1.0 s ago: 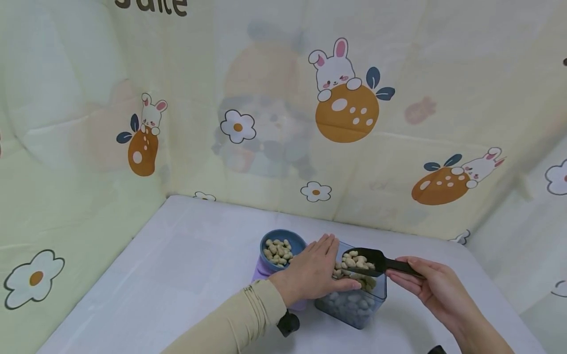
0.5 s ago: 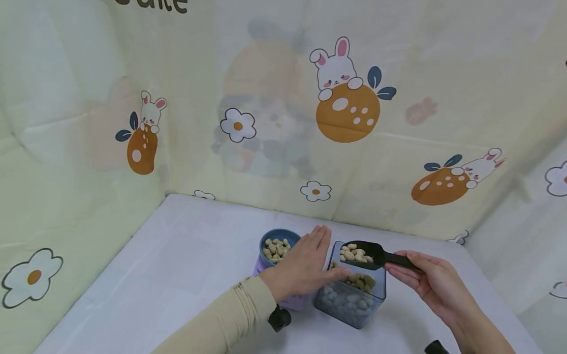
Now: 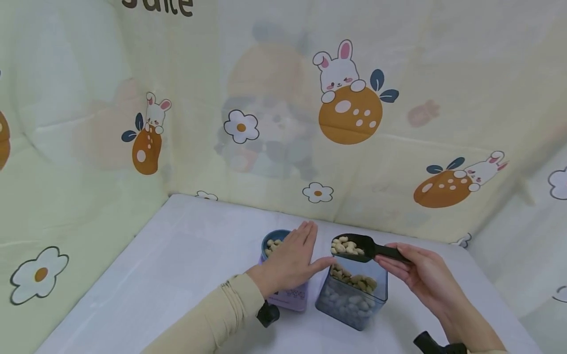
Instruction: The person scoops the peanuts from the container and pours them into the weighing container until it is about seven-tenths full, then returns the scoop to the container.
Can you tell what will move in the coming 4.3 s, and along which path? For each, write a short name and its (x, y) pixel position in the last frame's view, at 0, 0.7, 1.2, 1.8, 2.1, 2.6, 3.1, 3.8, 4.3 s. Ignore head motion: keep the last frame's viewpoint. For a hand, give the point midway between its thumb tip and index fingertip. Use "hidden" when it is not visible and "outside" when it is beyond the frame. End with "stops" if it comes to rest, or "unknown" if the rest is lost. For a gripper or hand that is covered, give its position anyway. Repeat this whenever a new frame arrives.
black plastic scoop: (366, 248) (341, 241) (327, 236) (316, 236) (316, 239) (318, 239) (327, 235) (362, 236) (380, 245)
scoopful of peanuts: (346, 246) (324, 240) (310, 237) (299, 241) hidden hidden hidden hidden hidden
right hand: (397, 240) (371, 232) (356, 229) (340, 229) (337, 231) (339, 232) (354, 227) (393, 231) (411, 239)

